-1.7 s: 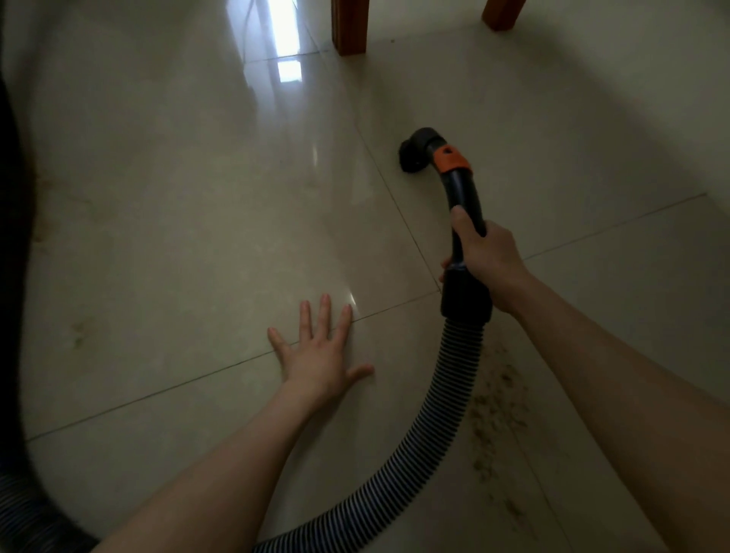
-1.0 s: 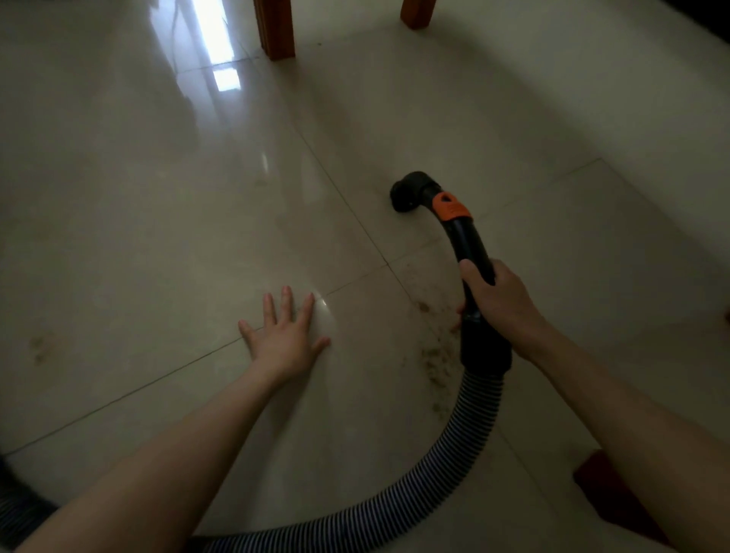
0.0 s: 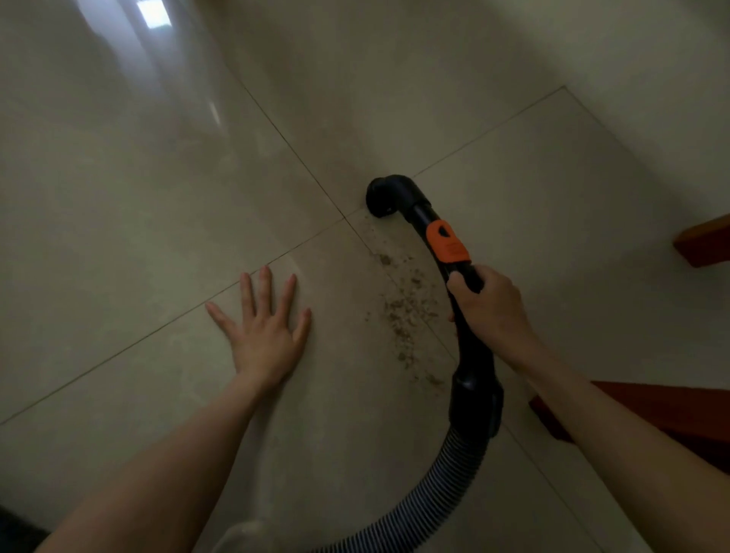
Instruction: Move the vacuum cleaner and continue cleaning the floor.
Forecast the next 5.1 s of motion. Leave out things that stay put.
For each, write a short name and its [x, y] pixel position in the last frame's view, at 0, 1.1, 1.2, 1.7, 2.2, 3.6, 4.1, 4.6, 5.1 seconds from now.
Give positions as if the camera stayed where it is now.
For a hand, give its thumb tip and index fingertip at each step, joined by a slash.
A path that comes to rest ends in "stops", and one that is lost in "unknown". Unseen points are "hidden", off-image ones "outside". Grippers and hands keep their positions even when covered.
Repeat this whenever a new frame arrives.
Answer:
black vacuum hose with orange-collared handle and nozzle: [454, 260] [490, 274] [492, 278] [489, 280] [476, 292] [523, 336] [517, 367] [498, 390] [469, 413]
right hand: [451, 269]/[449, 280] [482, 271]/[480, 273] [485, 275]/[482, 275] [478, 279]/[479, 277] [461, 295]/[465, 284] [511, 337]/[511, 330] [501, 371]/[503, 366] [477, 394]/[484, 369] [451, 425]/[458, 387]

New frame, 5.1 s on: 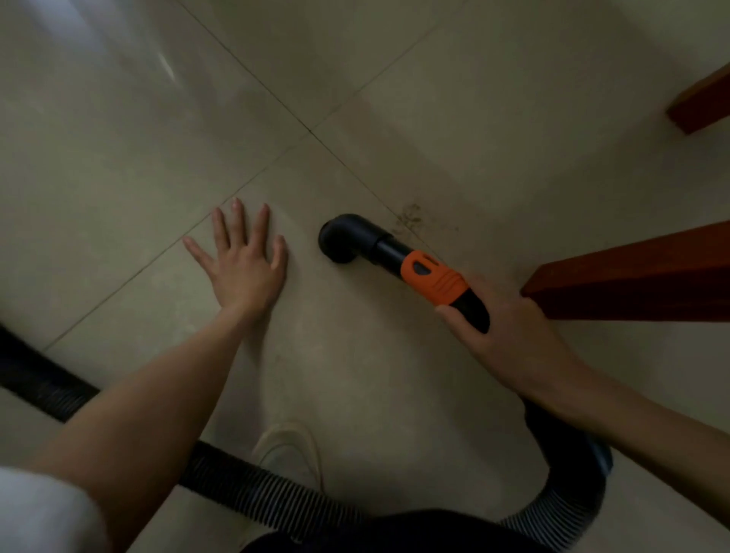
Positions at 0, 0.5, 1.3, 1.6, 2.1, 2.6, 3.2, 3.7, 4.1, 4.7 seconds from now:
black vacuum hose with orange-collared handle and nozzle: [453, 292] [424, 387] [471, 393] [438, 413] [423, 417] [488, 339] [492, 319] [511, 283] [561, 272] [566, 305]
left hand: [278, 237]/[260, 206] [256, 275]/[236, 233] [266, 308]/[240, 257] [257, 311]/[239, 260] [256, 308]/[239, 259] [328, 299]/[305, 257] stops
right hand: [435, 304]/[441, 272] [406, 406]/[398, 351] [454, 414]/[447, 355] [433, 452]/[411, 372] [419, 449]/[400, 376] [474, 356]/[480, 308] [481, 339]/[491, 289] [495, 294]/[516, 257] [541, 274]/[543, 262] [549, 304]/[544, 301]

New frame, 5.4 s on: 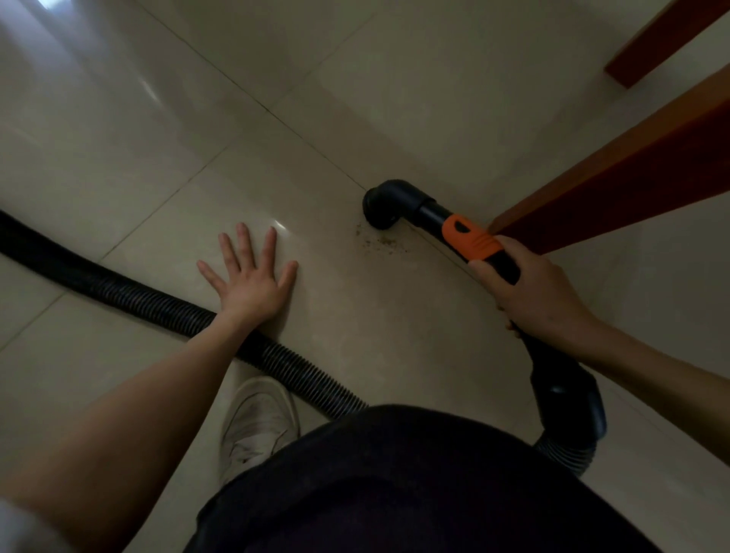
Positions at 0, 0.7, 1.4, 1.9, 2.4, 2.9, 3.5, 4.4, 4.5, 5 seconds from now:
black vacuum hose with orange-collared handle and nozzle: [487, 252] [475, 273] [557, 297] [531, 306] [426, 284] [346, 264] [242, 208] [484, 264] [510, 292] [513, 330]
left hand: [295, 260]/[270, 228] [295, 260]/[271, 227] [329, 266]/[295, 232] [325, 266]/[298, 234] [206, 257]/[201, 246] [159, 282]/[128, 255] [153, 292]/[112, 265] [330, 287]/[303, 243] [343, 288]/[320, 243] [346, 289]/[321, 245]
right hand: [469, 258]/[471, 241] [456, 283]/[458, 261] [537, 298]/[536, 289] [513, 312]/[515, 296] [409, 300]/[410, 268] [332, 285]/[329, 240] [232, 223]/[225, 174] [462, 279]/[474, 266] [486, 307]/[493, 294] [490, 322]/[495, 326]

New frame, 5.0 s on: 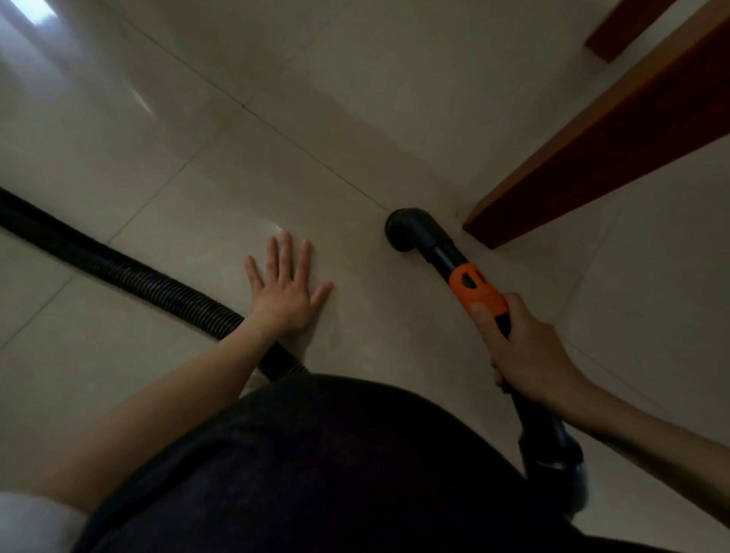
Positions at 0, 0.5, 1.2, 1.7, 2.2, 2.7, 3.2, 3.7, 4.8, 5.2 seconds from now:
black vacuum hose with orange-collared handle and nozzle: [492, 310] [512, 314] [487, 287] [461, 307] [479, 292] [467, 275] [468, 261] [453, 298] [536, 375] [526, 349]
left hand: [331, 280]/[304, 239] [332, 280]/[305, 238] [342, 263]/[324, 223] [343, 257]/[328, 218] [343, 257]/[329, 219] [444, 213]/[456, 248] [470, 205]/[467, 226] [454, 239]/[459, 261] [545, 308]/[542, 337] [517, 281]/[523, 309]
right hand: [468, 303]/[475, 307] [477, 313]/[497, 314] [455, 290]/[471, 282] [434, 282]/[435, 307] [454, 264]/[461, 289] [451, 244]/[443, 282] [461, 260]/[452, 290] [451, 298]/[441, 335] [544, 374]/[507, 405] [532, 346]/[511, 384]

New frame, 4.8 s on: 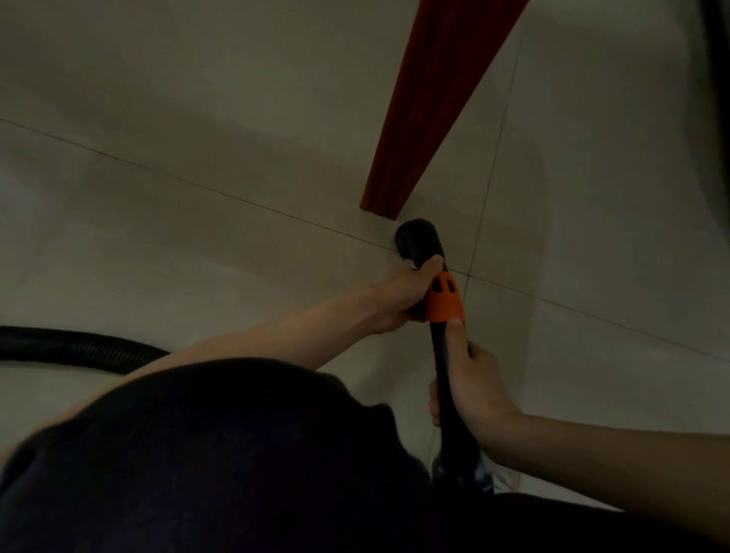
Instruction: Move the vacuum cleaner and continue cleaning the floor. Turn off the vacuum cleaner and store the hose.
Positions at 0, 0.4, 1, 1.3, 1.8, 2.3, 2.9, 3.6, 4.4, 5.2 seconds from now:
black vacuum hose with orange-collared handle and nozzle: [446, 322] [429, 301] [409, 233] [408, 285] [365, 253] [286, 261] [323, 309] [199, 351] hidden hidden
left hand: [440, 258]/[444, 285] [407, 242]/[418, 265] [367, 193]/[369, 202] [363, 239]/[369, 256] [332, 206]/[353, 228] [264, 225]/[291, 249] [293, 318]/[314, 321] [163, 384]/[202, 358] unknown
right hand: [446, 318]/[427, 358] [428, 296]/[423, 338] [409, 224]/[424, 262] [407, 276]/[420, 315] [357, 243]/[361, 282] [281, 252]/[287, 313] [319, 300]/[318, 364] [189, 348]/[213, 396] unknown

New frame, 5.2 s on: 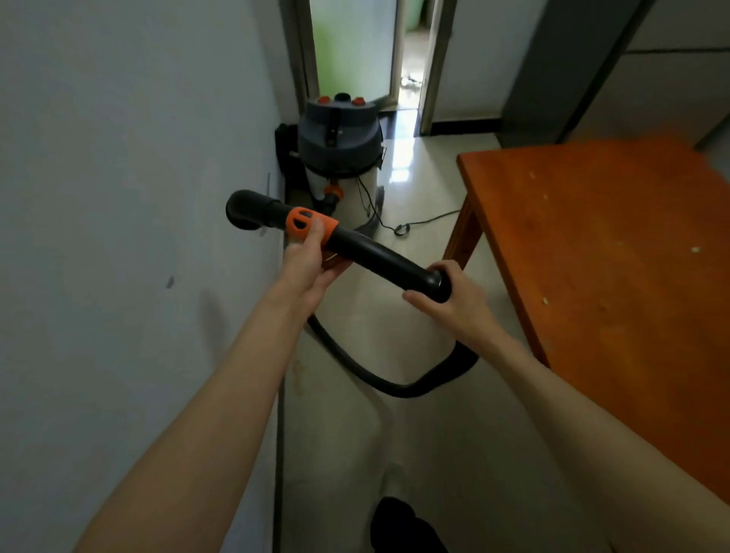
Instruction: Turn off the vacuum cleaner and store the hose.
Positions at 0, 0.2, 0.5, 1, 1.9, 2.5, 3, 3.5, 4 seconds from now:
black vacuum hose with orange-collared handle and nozzle: [342, 241] [354, 165] [332, 97] [329, 63] [340, 76] [345, 120] [365, 130] [358, 124] [343, 121]
left hand: [325, 221]/[331, 229] [331, 146]/[342, 160] [315, 77]/[322, 105] [323, 50]/[323, 64] [350, 44]/[340, 41] [348, 85]/[347, 93] [360, 96]/[353, 101] [337, 88]/[330, 92] [327, 96]/[315, 97]
right hand: [402, 295]/[419, 271] [435, 222]/[457, 185] [448, 130]/[462, 110] [392, 36]/[398, 11] [379, 27]/[381, 15] [382, 96]/[380, 92] [388, 115]/[381, 111] [379, 110]/[374, 107] [369, 104]/[373, 113]

